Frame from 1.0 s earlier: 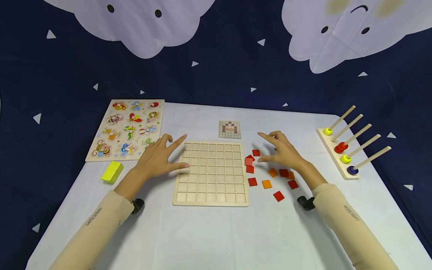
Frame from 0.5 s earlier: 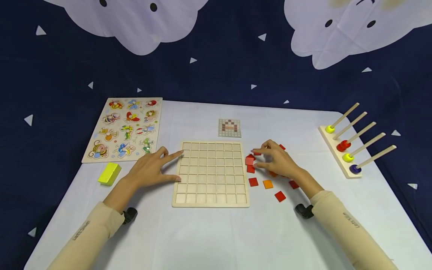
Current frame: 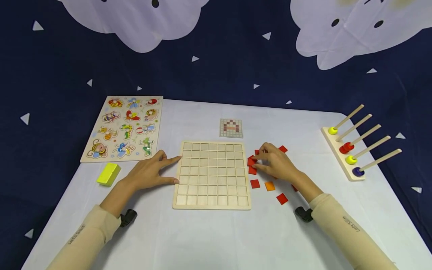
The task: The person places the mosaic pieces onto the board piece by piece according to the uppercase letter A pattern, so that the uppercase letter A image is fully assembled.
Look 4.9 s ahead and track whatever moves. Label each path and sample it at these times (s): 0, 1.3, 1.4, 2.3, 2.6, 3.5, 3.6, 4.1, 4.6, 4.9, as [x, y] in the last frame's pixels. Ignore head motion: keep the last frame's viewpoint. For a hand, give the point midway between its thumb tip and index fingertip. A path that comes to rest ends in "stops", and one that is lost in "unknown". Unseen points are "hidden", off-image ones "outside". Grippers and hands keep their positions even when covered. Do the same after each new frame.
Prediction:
red square mosaic tile: [251, 161] [225, 149] [222, 148] [213, 146] stops
red square mosaic tile: [257, 152] [257, 152] [257, 152] [257, 152] [257, 152] [258, 153] [258, 153] [259, 154] [257, 150] [244, 148]
right hand: [254, 164] [227, 151] [225, 149] [214, 148] [214, 148] [261, 155] [262, 155] [262, 156] [260, 152] [247, 150]

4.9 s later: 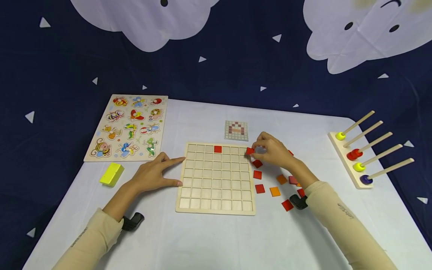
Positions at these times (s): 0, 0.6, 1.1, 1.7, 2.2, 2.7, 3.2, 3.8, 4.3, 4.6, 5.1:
red square mosaic tile: [249, 151] [221, 151] [209, 156] stops
red square mosaic tile: [291, 152] [291, 152] [291, 152] [291, 152] [291, 152] [290, 153] [288, 153] [289, 152] [279, 151] [266, 151] [240, 155]
right hand: [253, 154] [223, 153] [211, 157] [210, 158] [221, 153] [262, 152] [290, 151] [292, 154] [282, 153] [270, 153] [242, 158]

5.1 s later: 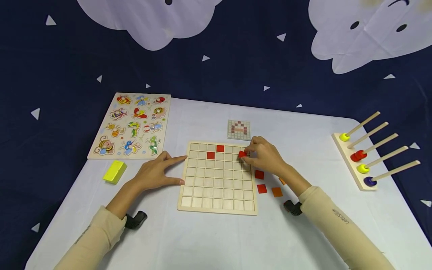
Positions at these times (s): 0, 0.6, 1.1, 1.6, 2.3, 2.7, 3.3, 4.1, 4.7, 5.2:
red square mosaic tile: [242, 154] [216, 158] [201, 162] stops
red square mosaic tile: [260, 163] [260, 163] [260, 163] [260, 163] [260, 163] [260, 163] [259, 164] [260, 159] [217, 164] [199, 171]
right hand: [245, 157] [218, 161] [203, 163] [202, 165] [202, 167] [214, 161] [258, 160] [262, 161] [219, 167] [202, 174]

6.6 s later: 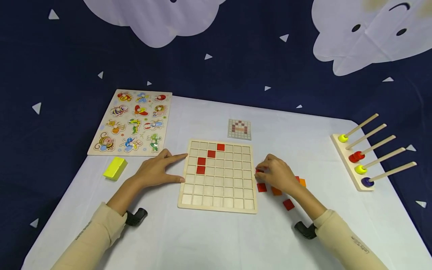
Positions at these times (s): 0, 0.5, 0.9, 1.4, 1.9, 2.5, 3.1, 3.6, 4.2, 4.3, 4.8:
red square mosaic tile: [259, 173] [260, 172] [259, 171] [255, 169] [235, 169] [211, 175] [201, 177] stops
right hand: [257, 172] [260, 173] [260, 172] [254, 170] [235, 171] [210, 177] [199, 180] [198, 181] [232, 172] [241, 174] [261, 186]

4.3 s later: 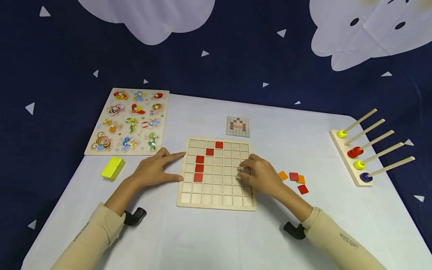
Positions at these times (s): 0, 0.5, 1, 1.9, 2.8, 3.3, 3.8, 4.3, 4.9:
red square mosaic tile: [260, 184] [261, 184] [261, 185] [250, 167] [231, 154] [228, 154] stops
right hand: [239, 172] [260, 183] [262, 187] [252, 169] [232, 155] [229, 155] [228, 154] [231, 153] [268, 170]

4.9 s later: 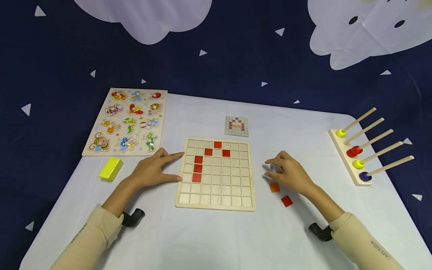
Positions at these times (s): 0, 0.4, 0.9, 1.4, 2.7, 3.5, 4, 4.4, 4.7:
red square mosaic tile: [293, 176] [293, 176] [293, 176] [292, 176] [250, 164] [236, 161] stops
right hand: [267, 170] [287, 173] [294, 177] [293, 177] [250, 166] [235, 163] [236, 162] [270, 171] [285, 189]

